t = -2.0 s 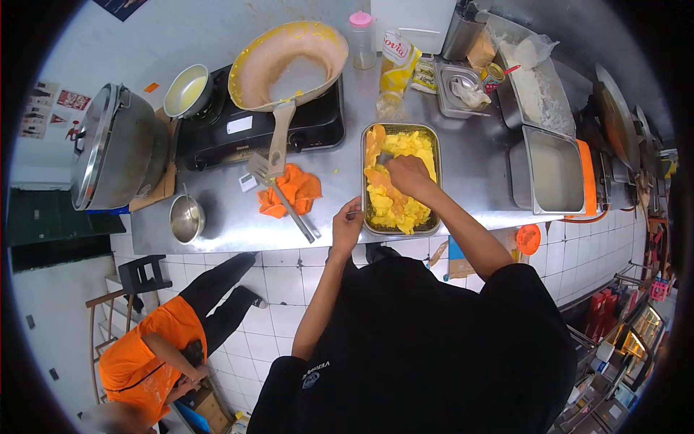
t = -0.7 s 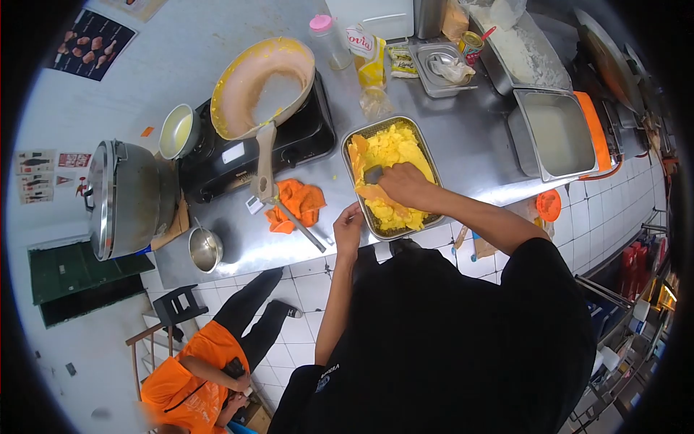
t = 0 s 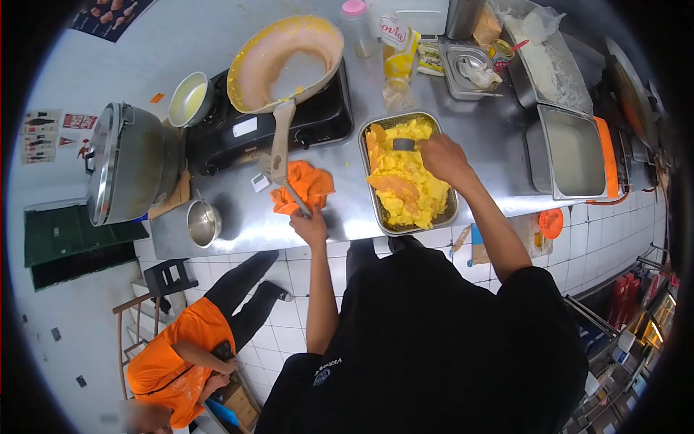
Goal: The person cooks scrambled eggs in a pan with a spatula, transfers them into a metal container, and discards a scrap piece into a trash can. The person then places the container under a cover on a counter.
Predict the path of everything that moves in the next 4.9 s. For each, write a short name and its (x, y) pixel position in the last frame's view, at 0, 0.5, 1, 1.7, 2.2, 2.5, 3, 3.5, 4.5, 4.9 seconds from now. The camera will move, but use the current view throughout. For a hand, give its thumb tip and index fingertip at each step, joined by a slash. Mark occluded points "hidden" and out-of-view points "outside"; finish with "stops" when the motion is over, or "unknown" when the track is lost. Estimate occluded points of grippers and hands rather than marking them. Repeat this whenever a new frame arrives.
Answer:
grey slotted spatula: (288, 188) (300, 200) (330, 206) (356, 200) (380, 199) (384, 200) (387, 199) (360, 206) (342, 208) (360, 210)
small grey measuring scoop: (406, 144) (388, 139) (388, 139) (388, 139) (388, 139) (388, 139) (388, 139) (388, 139) (395, 139) (398, 149)
browned egg scrap: (395, 187) (385, 185) (378, 187) (396, 171) (380, 180) (390, 184) (400, 174) (375, 181) (353, 185) (373, 187)
left hand: (312, 205)/(299, 210) (315, 226)/(316, 229) (339, 246)/(336, 243) (354, 245)/(351, 240) (373, 241)/(371, 239) (375, 242)/(373, 240) (375, 241)/(378, 240) (352, 255)/(352, 247) (339, 253)/(342, 248) (351, 252)/(355, 250)
right hand: (426, 151)/(425, 149) (403, 185)/(402, 175) (398, 184)/(398, 178) (425, 158)/(427, 151) (410, 166)/(411, 158) (413, 169)/(415, 161) (423, 155)/(444, 150) (418, 135)/(424, 125) (406, 152)/(403, 147) (406, 142)/(407, 140)

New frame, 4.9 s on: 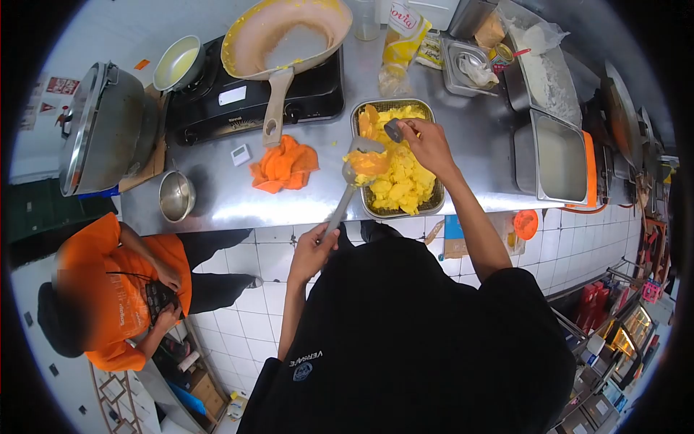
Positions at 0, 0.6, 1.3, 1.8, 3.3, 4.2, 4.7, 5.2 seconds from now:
grey slotted spatula: (350, 188) (344, 191) (342, 193) (343, 195) (346, 198) (346, 208) stops
small grey measuring scoop: (395, 130) (372, 128) (390, 125) (384, 129) hidden hidden hidden (380, 123)
browned egg scrap: (369, 164) (360, 163) (359, 165) (359, 170) (361, 172) (361, 184) stops
browned egg scrap: (368, 122) (368, 122) (368, 122) (368, 122) (359, 132) (362, 142) (362, 142) (362, 116)
left hand: (337, 232)/(340, 230) (335, 235)/(339, 235) (333, 238)/(336, 235) (333, 241)/(335, 236) (337, 243)/(337, 234) (335, 253)/(338, 247) stops
right hand: (404, 124)/(405, 123) (378, 130)/(375, 129) (406, 114)/(413, 108) (377, 117)/(385, 114) (360, 125)/(365, 113) (374, 136)/(368, 137) (373, 138)/(372, 138) (379, 115)/(371, 110)

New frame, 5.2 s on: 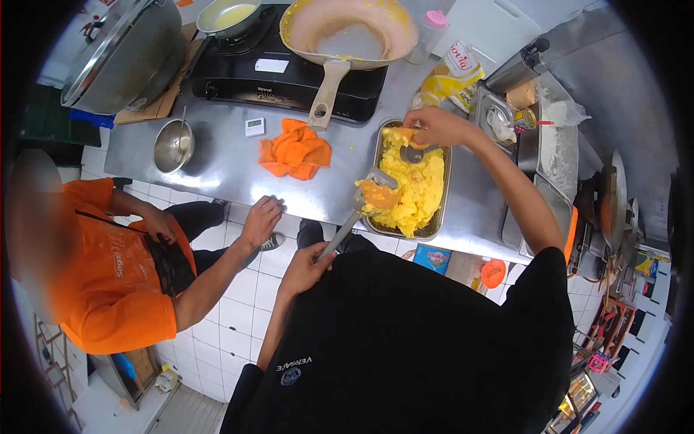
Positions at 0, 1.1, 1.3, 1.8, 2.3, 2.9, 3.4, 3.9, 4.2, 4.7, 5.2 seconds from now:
grey slotted spatula: (357, 213) (371, 202) (368, 201) (373, 196) (378, 195) (374, 197) (364, 209) (342, 241) (317, 277) (280, 302) (270, 299)
browned egg scrap: (378, 194) (396, 184) (392, 184) (387, 175) (391, 180) (391, 181) (384, 187) (359, 221) (330, 257) (282, 279) (265, 275)
browned egg scrap: (406, 136) (429, 148) (433, 147) (413, 161) (404, 163) (401, 166) (393, 173) (368, 205) (337, 241) (283, 264) (263, 260)
left hand: (335, 254)/(336, 248) (350, 239)/(350, 232) (347, 239)/(348, 235) (353, 233)/(353, 229) (361, 228)/(360, 230) (358, 228)/(357, 233) (348, 243)/(347, 244) (326, 278)/(329, 276) (309, 312)/(314, 306) (285, 334)/(288, 323) (283, 332)/(287, 324)
right hand: (416, 140)/(410, 132) (438, 152)/(436, 148) (439, 149)/(438, 145) (411, 182)/(405, 168) (415, 185)/(408, 172) (427, 177)/(418, 154) (480, 169)/(481, 150) (452, 207)/(452, 197) (425, 237)/(425, 226) (357, 269)/(353, 262) (335, 267)/(331, 261)

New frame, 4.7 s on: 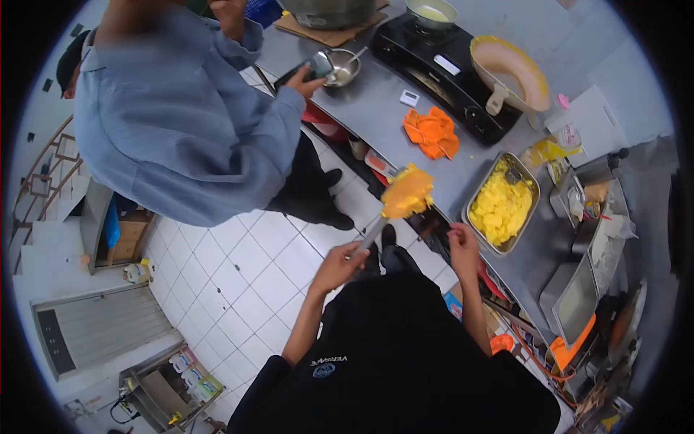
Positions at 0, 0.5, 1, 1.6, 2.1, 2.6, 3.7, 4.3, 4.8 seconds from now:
grey slotted spatula: (384, 219) (374, 213) (360, 209) (322, 175) (259, 138) (215, 102) (228, 16) (253, 3) (276, 0)
browned egg scrap: (402, 199) (385, 190) (363, 185) (326, 151) (263, 120) (218, 90) (237, 10) outside outside
browned egg scrap: (410, 188) (393, 176) (369, 170) (328, 135) (254, 106) (209, 77) (233, 2) outside outside
left hand: (368, 251)/(371, 247) (367, 249)/(370, 247) (359, 245)/(363, 243) (322, 208)/(327, 208) (258, 164)/(264, 166) (213, 119)/(218, 121) (219, 24)/(220, 27) (242, 8)/(244, 11) (264, 2)/(266, 5)
right hand: (453, 234)/(453, 227) (427, 231)/(425, 225) (418, 225)/(416, 220) (412, 217)/(409, 213) (356, 168)/(354, 166) (297, 120)/(298, 120) (238, 37)/(239, 38) (269, 26)/(271, 28) (294, 13)/(296, 15)

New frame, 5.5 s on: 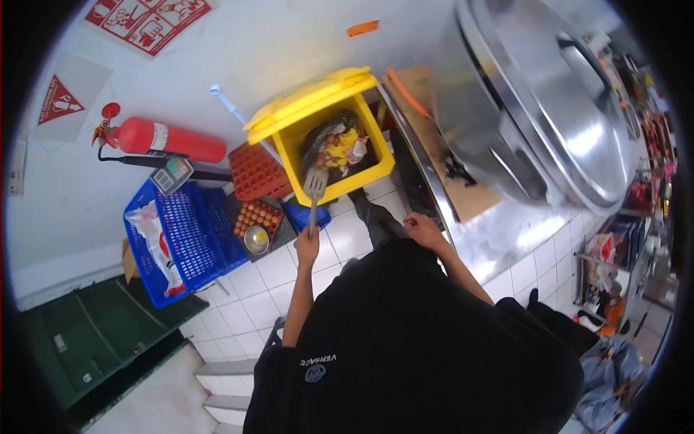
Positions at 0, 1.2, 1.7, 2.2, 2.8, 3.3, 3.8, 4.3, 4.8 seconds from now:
grey slotted spatula: (314, 202) (573, 281) (616, 243) (642, 177) (632, 156) stops
left hand: (315, 230)/(314, 228) (556, 301)/(555, 301) (599, 253)/(594, 253) (618, 176)/(615, 176) (610, 162)/(608, 161) (617, 165)/(610, 162) (621, 166)/(615, 165) stops
right hand: (406, 225)/(406, 223) (559, 310)/(551, 305) (612, 256)/(608, 256) (645, 193)/(644, 192) (638, 158)/(636, 158) (638, 148)/(636, 148) (639, 146)/(637, 145) (635, 151)/(633, 151) (637, 153)/(635, 153)

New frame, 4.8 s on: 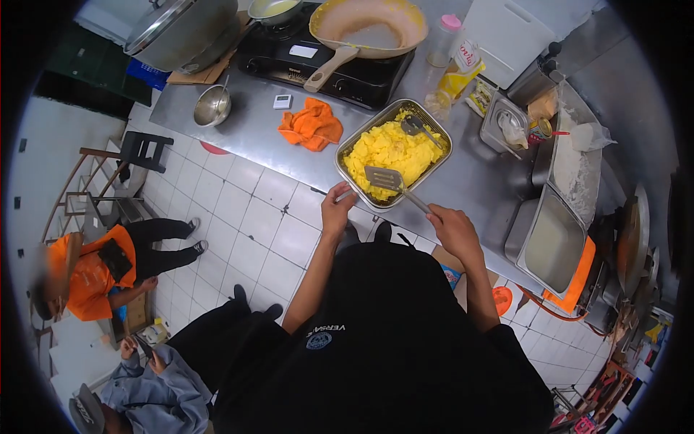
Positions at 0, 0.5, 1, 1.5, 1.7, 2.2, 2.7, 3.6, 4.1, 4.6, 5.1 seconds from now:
grey slotted spatula: (406, 191) (395, 182) (392, 179) (406, 192) (408, 193) (412, 193) (422, 189) (409, 184) (416, 188) (414, 190) (430, 165)
small yellow scrambled egg piece: hidden hidden hidden (374, 197) (374, 197) (377, 201) (381, 198) (381, 202) (387, 201) (389, 195) (455, 303)
left hand: (355, 194)/(347, 184) (358, 199)/(352, 188) (359, 199)/(353, 188) (367, 203)/(358, 193) (373, 206)/(366, 194) (378, 207)/(372, 195) (382, 206)/(377, 195) (375, 213)/(371, 203) (385, 209)/(384, 196) (388, 202)/(387, 191) (443, 302)/(458, 278)
right hand: (431, 216)/(433, 218) (429, 198)/(431, 198) (426, 189)/(429, 190) (436, 206)/(442, 211) (437, 206)/(442, 212) (441, 202)/(445, 210) (448, 205)/(448, 207) (439, 181)/(446, 186) (447, 189)/(450, 196) (447, 198)/(445, 202) (450, 194)/(442, 194)

